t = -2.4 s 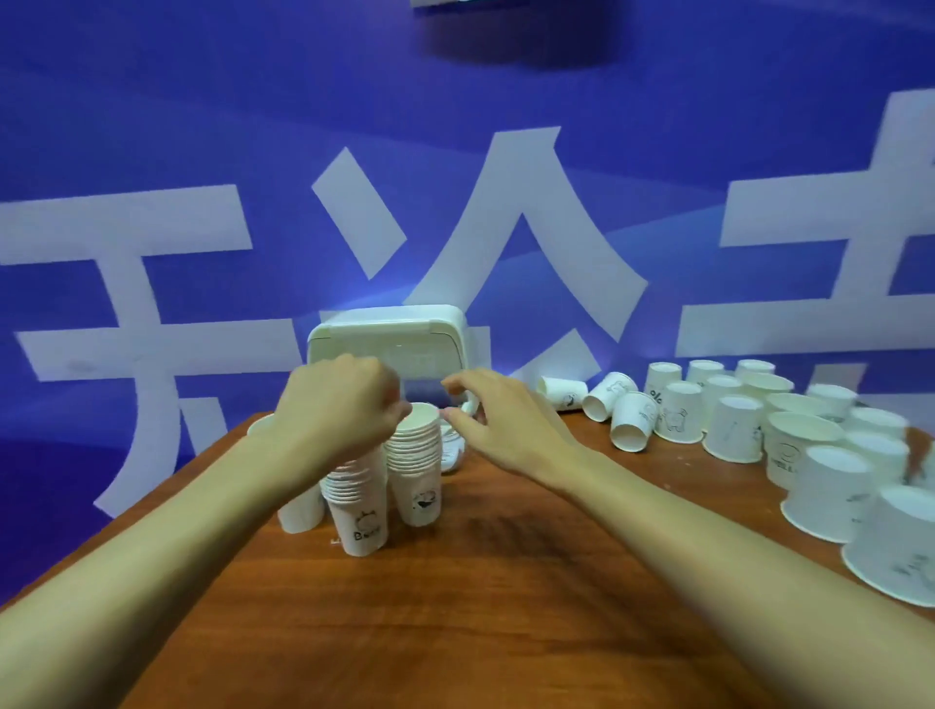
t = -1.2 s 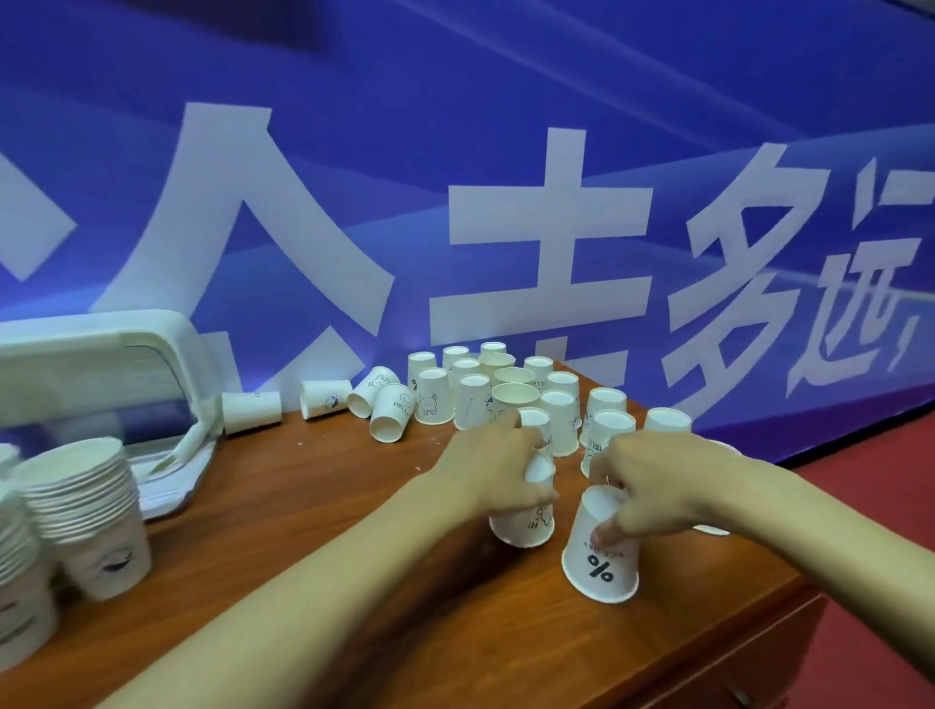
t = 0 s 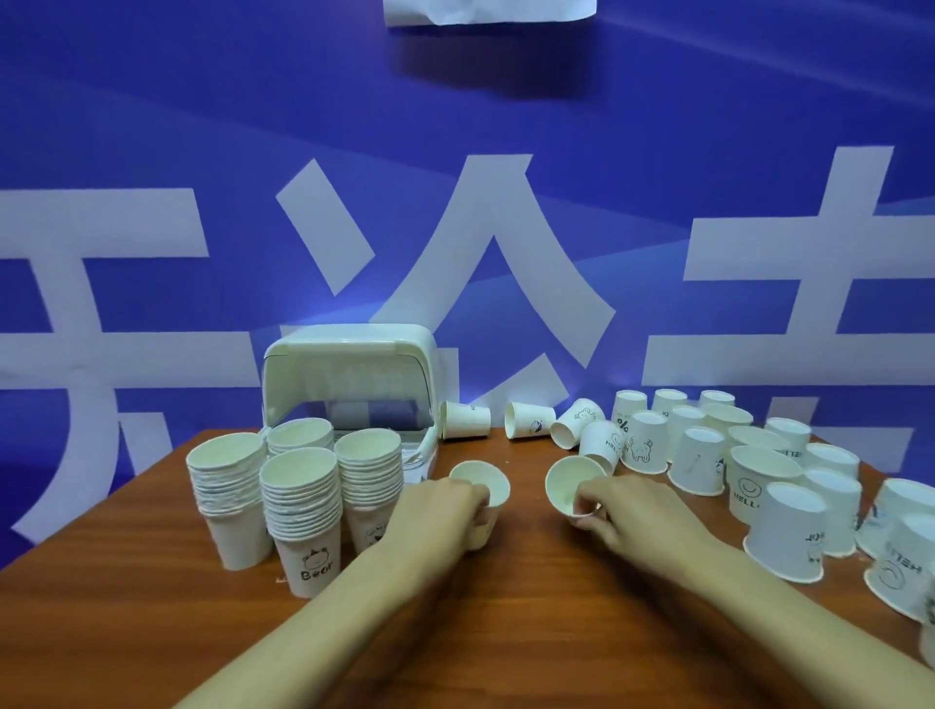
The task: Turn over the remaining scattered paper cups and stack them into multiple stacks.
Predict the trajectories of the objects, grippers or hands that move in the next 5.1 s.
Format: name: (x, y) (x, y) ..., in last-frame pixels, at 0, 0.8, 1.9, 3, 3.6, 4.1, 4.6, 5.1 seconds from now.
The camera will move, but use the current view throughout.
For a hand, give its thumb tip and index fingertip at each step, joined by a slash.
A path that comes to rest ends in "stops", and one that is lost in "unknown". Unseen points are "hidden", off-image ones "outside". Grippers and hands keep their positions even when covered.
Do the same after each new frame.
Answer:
paper cup with percent sign: (576, 490) (599, 505) (557, 502) stops
white paper cup: (789, 531) (808, 537) (742, 573) (488, 481) (491, 478) (492, 477) stops
white paper cup: outside outside (847, 578) (582, 470) (559, 467) stops
left hand: (485, 507)/(482, 510) (627, 473)/(621, 457) (779, 569)/(737, 514) (501, 482)/(478, 500) (499, 487)/(484, 502) (497, 493)/(487, 490) (498, 486)/(494, 492) (515, 493)/(495, 502)
right hand: (576, 515)/(583, 511) (728, 480)/(724, 469) (845, 577)/(844, 576) (580, 486)/(613, 508) (557, 480)/(575, 504) (556, 479)/(575, 504) (551, 478)/(573, 500) (546, 465)/(556, 466)

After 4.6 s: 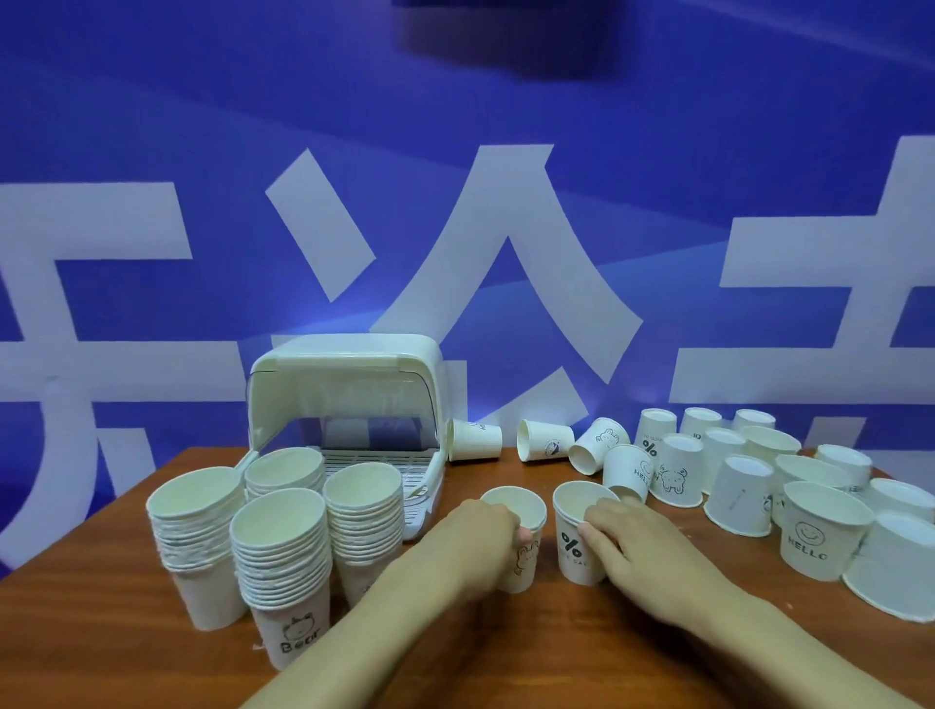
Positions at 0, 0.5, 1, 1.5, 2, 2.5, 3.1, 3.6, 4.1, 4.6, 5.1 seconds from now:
paper cup with HELLO print: (475, 440) (475, 440) (494, 442) (496, 448) (488, 483) (498, 467) (528, 451) (522, 507) (496, 487) (482, 488) (482, 488)
paper cup with whale print: (545, 440) (545, 440) (532, 445) (528, 430) (549, 464) (556, 457) (590, 440) (570, 466) (552, 489) stops
left hand: (516, 534)/(510, 537) (537, 547)/(513, 554) (488, 422)/(486, 415) (492, 431)/(488, 418) (526, 452)/(516, 401) (516, 443)/(502, 426) (531, 441)/(520, 438) (515, 517)/(507, 517) (476, 505)/(476, 506) (524, 418)/(512, 420) (603, 433)/(613, 404)
right hand: (579, 524)/(605, 552) (575, 514)/(585, 511) (552, 440)/(529, 431) (540, 435)/(540, 435) (563, 455)/(572, 453) (570, 444)/(571, 444) (610, 430)/(618, 442) unknown

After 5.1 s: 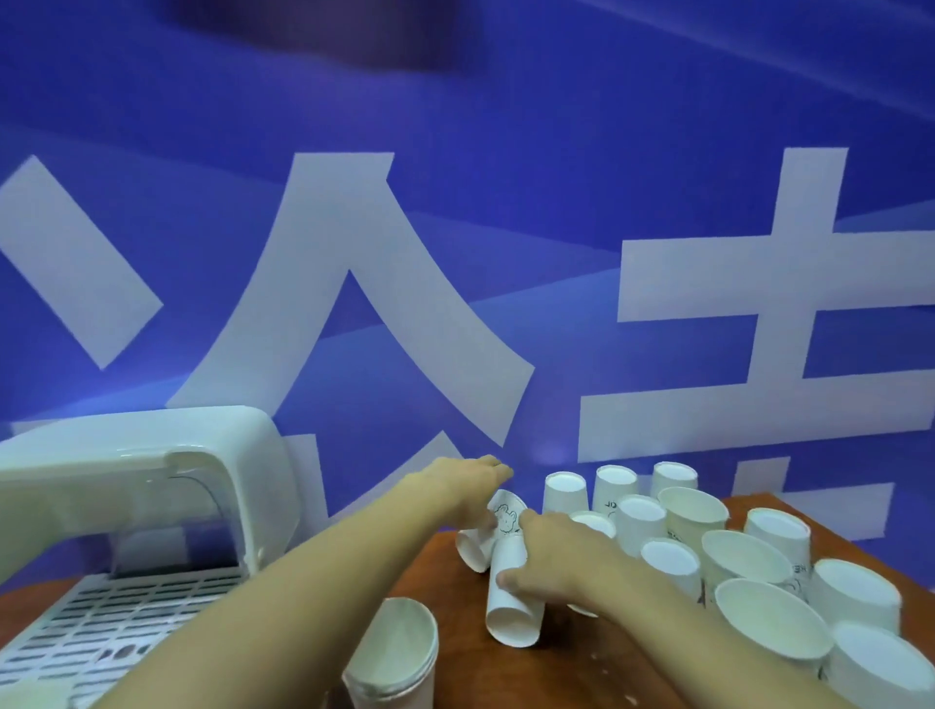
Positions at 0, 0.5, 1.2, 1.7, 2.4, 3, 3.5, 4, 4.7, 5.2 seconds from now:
paper cup with animal drawing: (484, 537) (434, 558) (258, 594) (310, 647) (337, 667) (345, 662) (354, 658) (341, 672) stops
paper cup with HELLO print: (514, 588) (509, 591) (357, 600) (354, 639) (424, 666) (425, 660) (427, 662) stops
paper cup with animal drawing: (592, 528) (592, 528) (592, 528) (592, 528) (592, 528) (592, 528) (592, 528) (592, 528) (532, 632) (535, 598)
paper cup with whale print: (671, 567) (671, 567) (671, 567) (671, 567) (671, 567) (671, 567) (671, 567) (663, 596) (648, 701) (635, 707)
left hand: (496, 517)/(510, 472) (449, 545)/(446, 523) (257, 559)/(249, 546) (264, 676)/(279, 659) outside (291, 698)/outside outside (559, 544)/(553, 526) (593, 615)/(559, 562) unknown
right hand: (506, 568)/(523, 537) (500, 566)/(505, 557) (383, 592)/(400, 592) (353, 666)/outside outside/(413, 701) outside outside (693, 560)/(693, 544) (607, 638)/(636, 603) (593, 672)/(628, 650)

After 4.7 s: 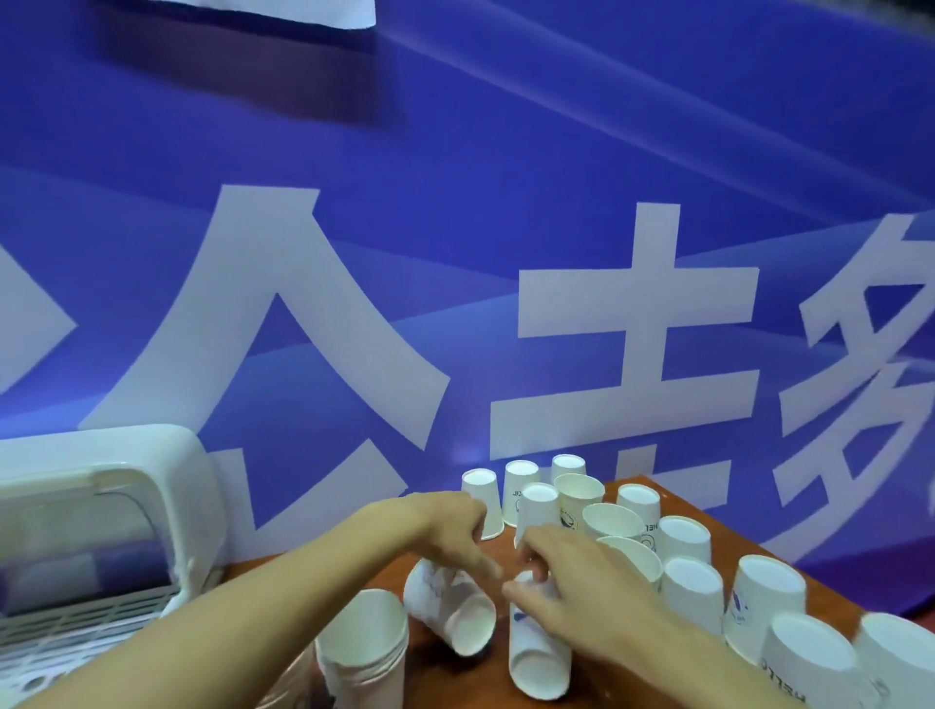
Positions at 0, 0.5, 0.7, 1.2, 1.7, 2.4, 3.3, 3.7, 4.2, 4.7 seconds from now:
paper cup with animal drawing: (450, 607) (451, 577) (451, 564) (451, 532) (244, 602) (279, 645) (258, 648) stops
paper cup with whale print: (539, 640) (530, 650) (531, 669) (520, 582) (350, 566) (355, 626) stops
paper cup with HELLO smiley: (631, 561) (631, 561) (631, 561) (631, 561) (631, 561) (631, 561) (642, 604) (597, 615) (507, 652) (509, 653)
paper cup with blue print: (691, 594) (691, 594) (691, 594) (691, 594) (691, 594) (691, 594) (695, 625) (691, 635) (610, 680) (582, 659)
right hand: (502, 587)/(526, 560) (493, 618)/(522, 599) (492, 621)/(513, 594) (494, 533)/(506, 531) (352, 555)/(358, 560) (346, 657)/(352, 666) (693, 594)/(703, 568) (659, 607)/(667, 589) (587, 641)/(610, 609) (557, 613)/(563, 598)

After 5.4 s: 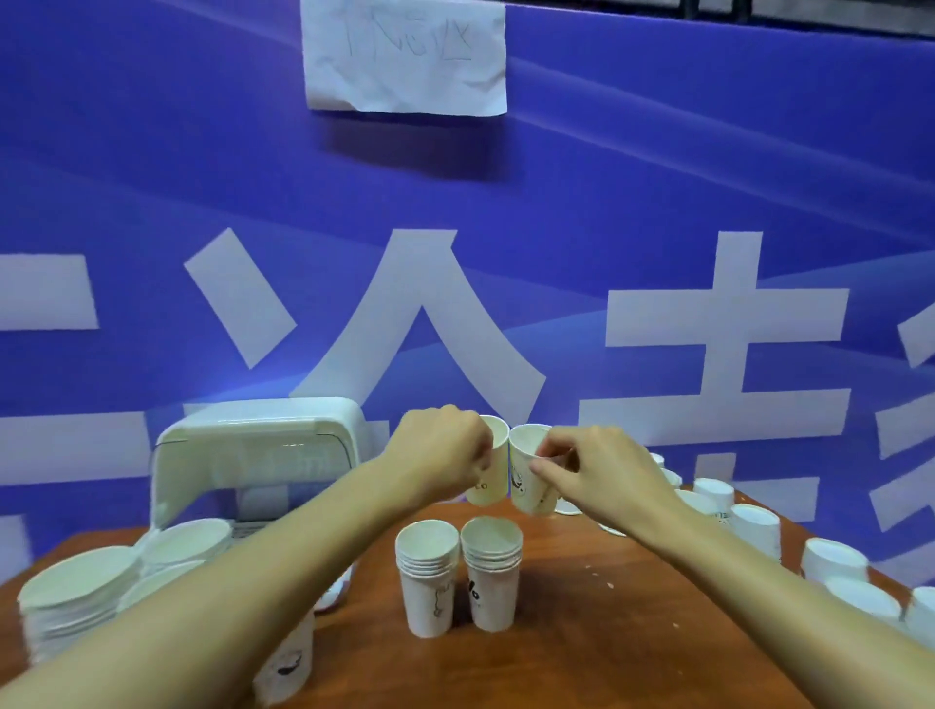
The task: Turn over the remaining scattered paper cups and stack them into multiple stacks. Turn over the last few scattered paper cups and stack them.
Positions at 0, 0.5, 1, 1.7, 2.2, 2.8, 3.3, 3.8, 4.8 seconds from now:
paper cup with HELLO smiley: (488, 460) (436, 529) (442, 541) (445, 541) (430, 539) (430, 539) (430, 539) (430, 539) hidden
paper cup with blue print: (533, 468) (486, 525) (485, 534) (489, 537) (493, 533) (493, 533) (493, 533) (493, 533) hidden
paper cup with HELLO smiley: (862, 602) (862, 602) (862, 602) (862, 602) (862, 602) (789, 601) (621, 644) (610, 602) (441, 499)
paper cup with bear print: outside outside outside outside outside (858, 690) (677, 621) (649, 570) (498, 485)
left hand: (483, 448)/(475, 449) (429, 522)/(419, 529) (443, 558)/(436, 548) (446, 554)/(430, 532) (856, 626)/(825, 576) (812, 617)/(786, 557) (644, 599)/(618, 547) (603, 593)/(593, 579) (442, 491)/(426, 502)
right hand: (533, 459)/(540, 461) (485, 518)/(494, 532) (487, 544)/(491, 560) (491, 533)/(491, 532) (927, 574)/outside (845, 663)/(895, 637) (686, 584)/(699, 554) (654, 580)/(650, 571) (507, 481)/(507, 479)

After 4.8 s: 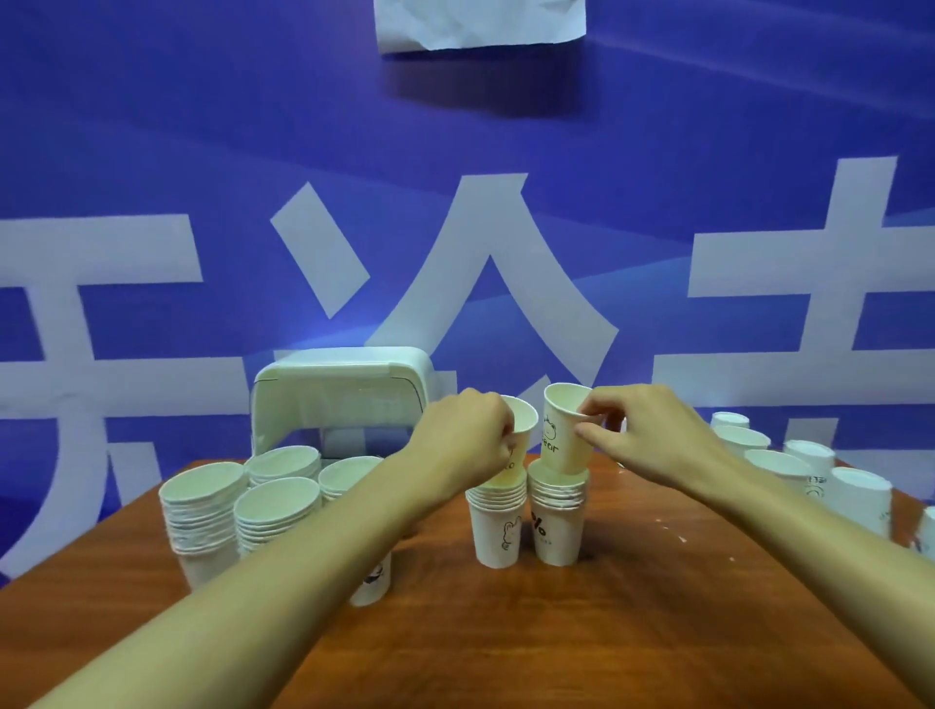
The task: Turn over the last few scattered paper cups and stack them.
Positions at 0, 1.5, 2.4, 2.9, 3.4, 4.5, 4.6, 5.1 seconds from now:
paper cup with HELLO smiley: (510, 437) (508, 474) (493, 470) (493, 470) (493, 470) hidden hidden hidden
paper cup with bear print: (567, 430) (555, 470) (555, 468) (555, 468) (555, 468) hidden hidden hidden
paper cup with whale print: (776, 469) (776, 469) (792, 484) (744, 505) (708, 520) (503, 448) (510, 463) (508, 470)
paper cup with whale print: outside outside outside (813, 535) (777, 557) (560, 432) (563, 429) (550, 463)
left hand: (511, 429)/(494, 440) (509, 484)/(493, 491) (786, 488)/(787, 459) (739, 481)/(731, 479) (713, 505)/(693, 504) (507, 445)/(489, 450) (510, 477)/(495, 477) (508, 484)/(493, 484)
right hand: (578, 422)/(577, 421) (554, 483)/(566, 509) outside (882, 574)/(880, 535) (759, 530)/(747, 509) (563, 428)/(566, 431) (566, 424)/(569, 430) (544, 474)/(566, 496)

